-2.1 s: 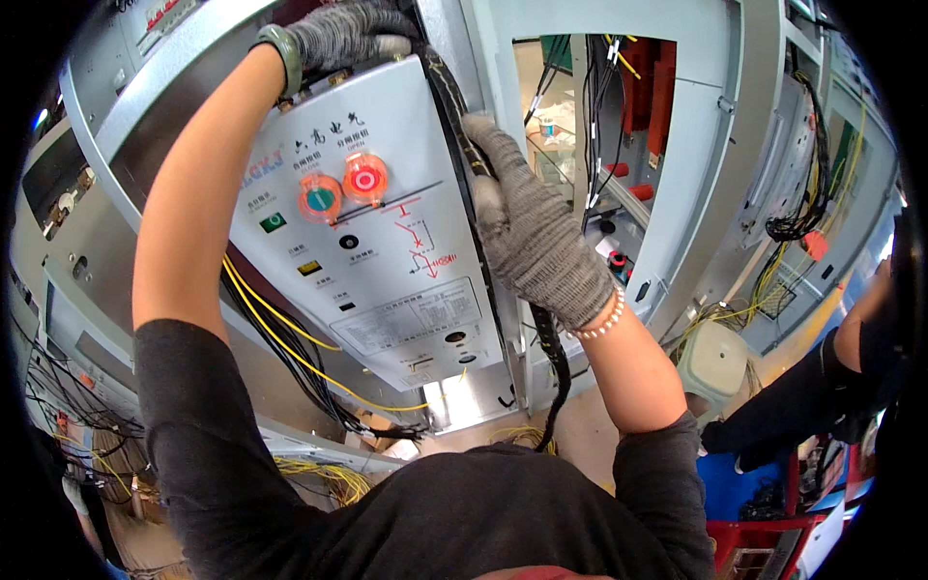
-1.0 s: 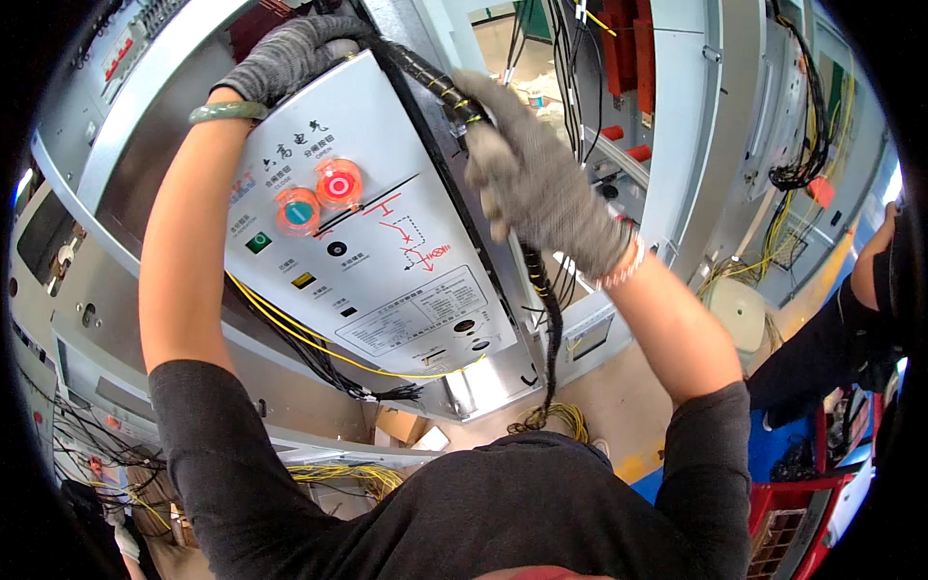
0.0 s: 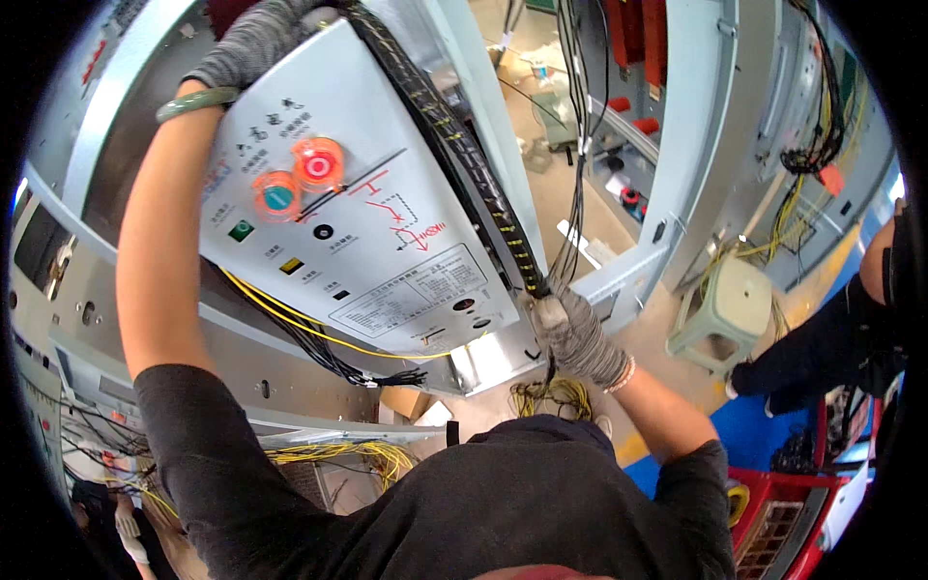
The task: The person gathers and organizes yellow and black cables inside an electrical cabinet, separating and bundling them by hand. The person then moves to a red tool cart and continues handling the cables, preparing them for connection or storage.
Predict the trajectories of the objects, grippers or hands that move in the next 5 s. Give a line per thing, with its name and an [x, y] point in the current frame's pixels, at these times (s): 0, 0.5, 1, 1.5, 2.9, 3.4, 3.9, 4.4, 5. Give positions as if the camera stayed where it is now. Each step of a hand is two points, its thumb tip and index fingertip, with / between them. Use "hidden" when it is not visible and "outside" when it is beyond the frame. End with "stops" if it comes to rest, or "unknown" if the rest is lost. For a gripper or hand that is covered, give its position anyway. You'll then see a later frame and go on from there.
yellow and black cable bundle: [522, 261] [424, 329] [408, 372] [384, 426] [628, 468] [626, 390] [556, 400] [473, 339] [473, 432]
left hand: [320, 25]/[330, 6] [247, 144]/[340, 45] [326, 399]/[284, 318] [484, 469]/[491, 421] [691, 497]/[727, 446] [635, 456]/[634, 435] [474, 402]/[461, 383] [390, 376]/[379, 357] [290, 559]/[305, 521]
right hand: [528, 322]/[521, 275] [476, 402]/[471, 362] [524, 428]/[528, 414] [534, 430]/[543, 425] [695, 488]/[703, 462] [735, 448]/[734, 443] [818, 437]/[807, 442] [718, 496]/[718, 497] [674, 458]/[673, 439]

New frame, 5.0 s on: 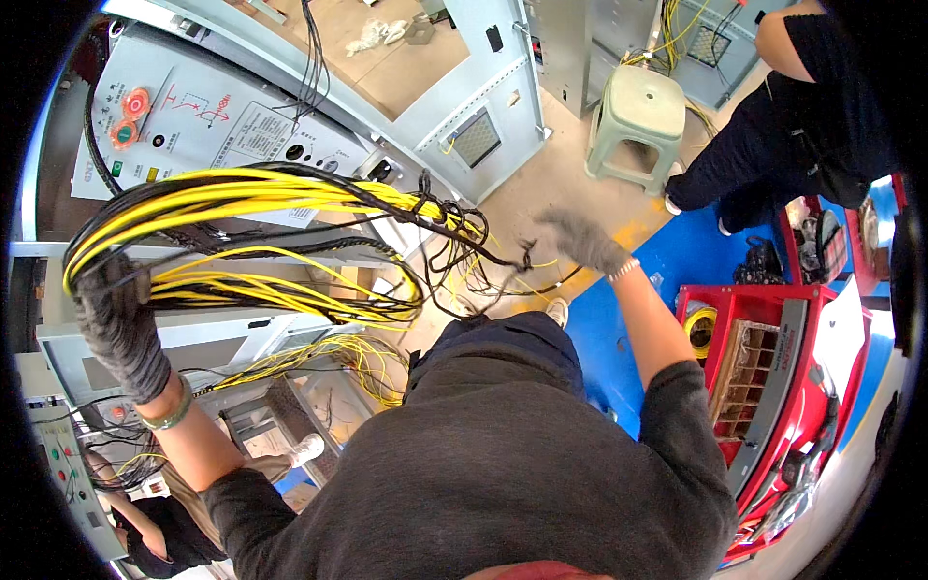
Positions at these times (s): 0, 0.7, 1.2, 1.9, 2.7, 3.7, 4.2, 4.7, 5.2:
yellow and black cable bundle: [196, 196] [191, 234] [280, 250] [245, 237] [268, 255] [263, 224] [258, 238] [303, 254] [301, 230]
left hand: [92, 281]/[104, 262] [101, 307]/[108, 278] [253, 268]/[241, 252] [227, 254]/[217, 241] [230, 283]/[217, 265] [241, 251]/[232, 234] [217, 275]/[201, 254] [307, 267]/[299, 251] [291, 243]/[282, 230]
right hand: [549, 244]/[545, 224] [430, 257]/[432, 257] [562, 168]/[561, 164] [838, 226]/[831, 231] [443, 239]/[445, 226] [642, 249]/[643, 213] [416, 243]/[418, 232] [824, 162]/[801, 131] [839, 256]/[841, 234]

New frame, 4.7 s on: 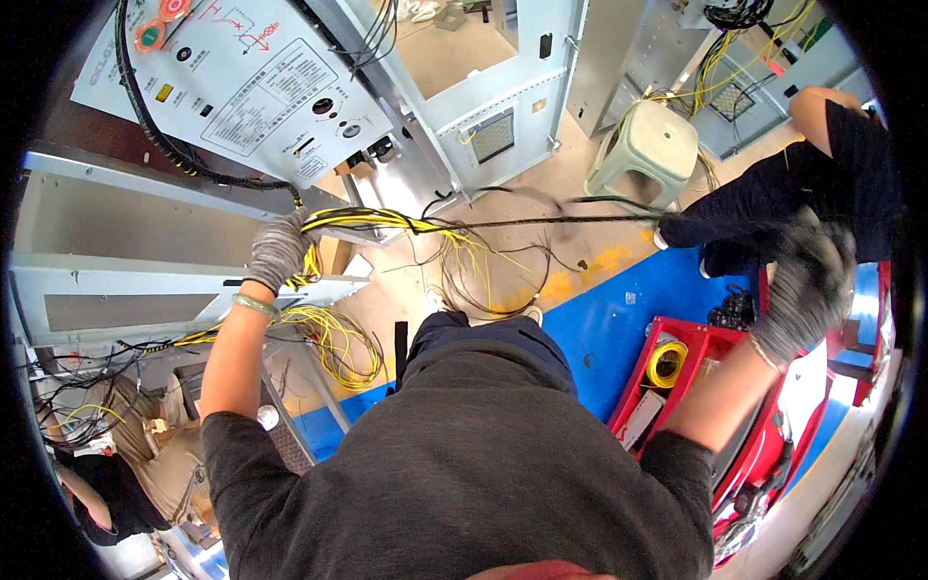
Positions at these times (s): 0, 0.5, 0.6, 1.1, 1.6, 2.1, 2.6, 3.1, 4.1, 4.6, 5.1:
yellow and black cable bundle: [341, 219] [331, 189] [325, 186] [287, 143] [256, 136] [229, 155] [257, 184] [260, 216] [279, 258] [322, 224] [331, 233]
left hand: [312, 230]/[305, 211] [300, 201]/[292, 184] [303, 199]/[294, 181] [241, 171]/[237, 148] [197, 177]/[199, 145] [96, 182]/[100, 179] [191, 221]/[185, 184] [195, 244]/[192, 219] [254, 353]/[247, 332] [334, 252]/[330, 228] [301, 353]/[304, 301]
right hand: [837, 254]/[825, 224] [819, 324]/[824, 305] [759, 306]/[762, 285] [470, 219]/[476, 197] [459, 225]/[477, 187] [572, 290]/[572, 278] [501, 247]/[511, 184] [488, 263]/[488, 255] [449, 176]/[456, 162] [365, 217]/[382, 188] [413, 200]/[410, 169]

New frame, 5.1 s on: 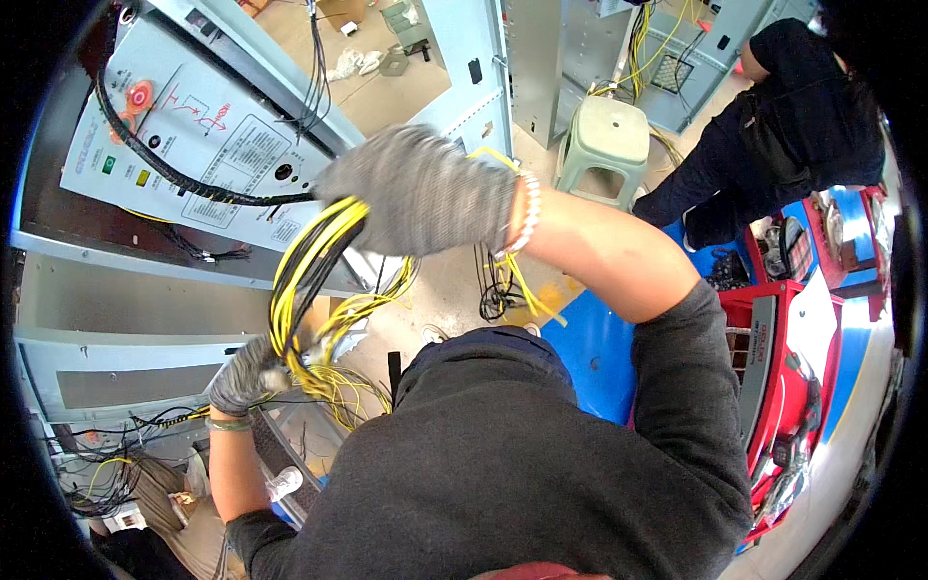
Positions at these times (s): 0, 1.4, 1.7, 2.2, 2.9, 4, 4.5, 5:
yellow and black cable bundle: [302, 268] [175, 200] [200, 193] [166, 187] [290, 247] [157, 302] [105, 269] [329, 150]
left hand: [295, 380]/[294, 337] [41, 261]/[43, 258] [47, 251]/[49, 246] [87, 265]/[79, 230] [266, 271]/[258, 243] unknown
right hand: [355, 226]/[349, 202] [640, 271]/[645, 272] [640, 310]/[644, 301] [621, 254]/[614, 251] [368, 260]/[350, 218] [547, 264]/[550, 261] [441, 232]/[449, 227] [690, 212]/[673, 212]

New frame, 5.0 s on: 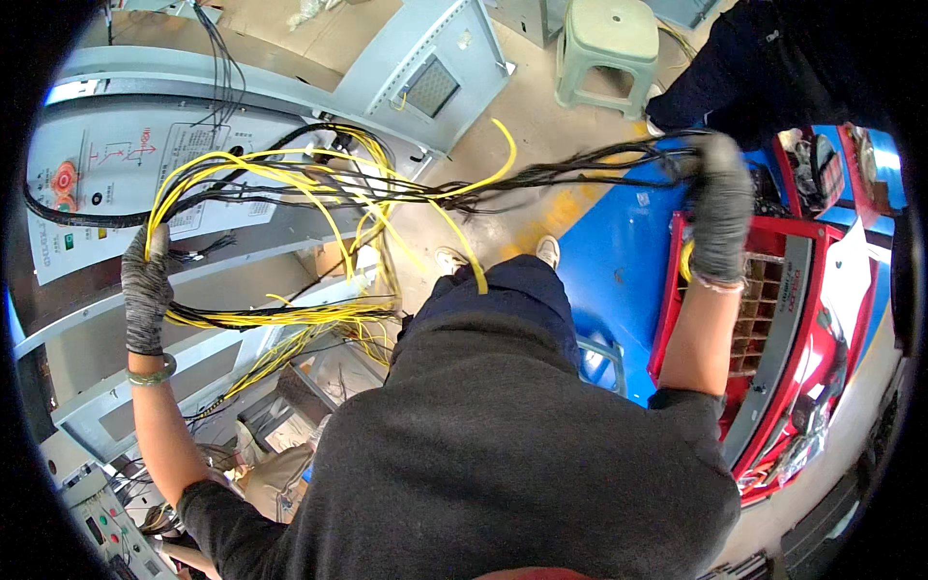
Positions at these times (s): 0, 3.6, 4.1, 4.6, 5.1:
yellow and black cable bundle: [196, 181] [114, 396] [113, 390] [118, 344] [151, 232]
right hand: [714, 142]/[689, 138] [452, 209]/[452, 184] [446, 218]/[446, 207] [510, 154]/[498, 151] [889, 296]/[885, 277]

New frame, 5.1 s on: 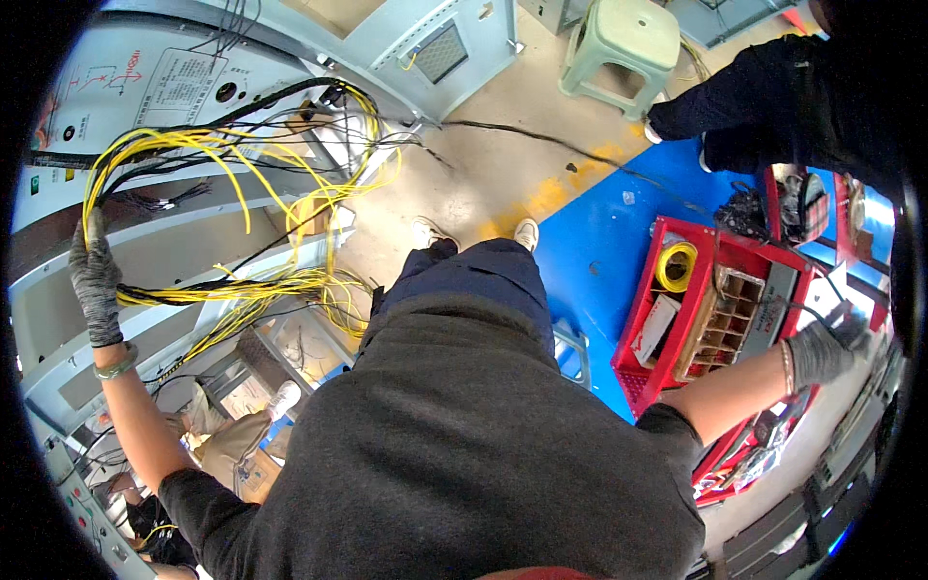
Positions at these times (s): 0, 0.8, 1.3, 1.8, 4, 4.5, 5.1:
yellow and black cable bundle: [130, 159] [184, 187] [218, 195] [259, 267] [68, 314] [79, 355] [79, 409]
left hand: [98, 228]/[89, 213] [133, 259]/[126, 222] [212, 249]/[194, 214] [243, 328]/[241, 288] unknown
right hand: [867, 339]/[865, 322] [335, 225]/[342, 185] [475, 178]/[472, 53] [323, 215]/[303, 190] outside unknown

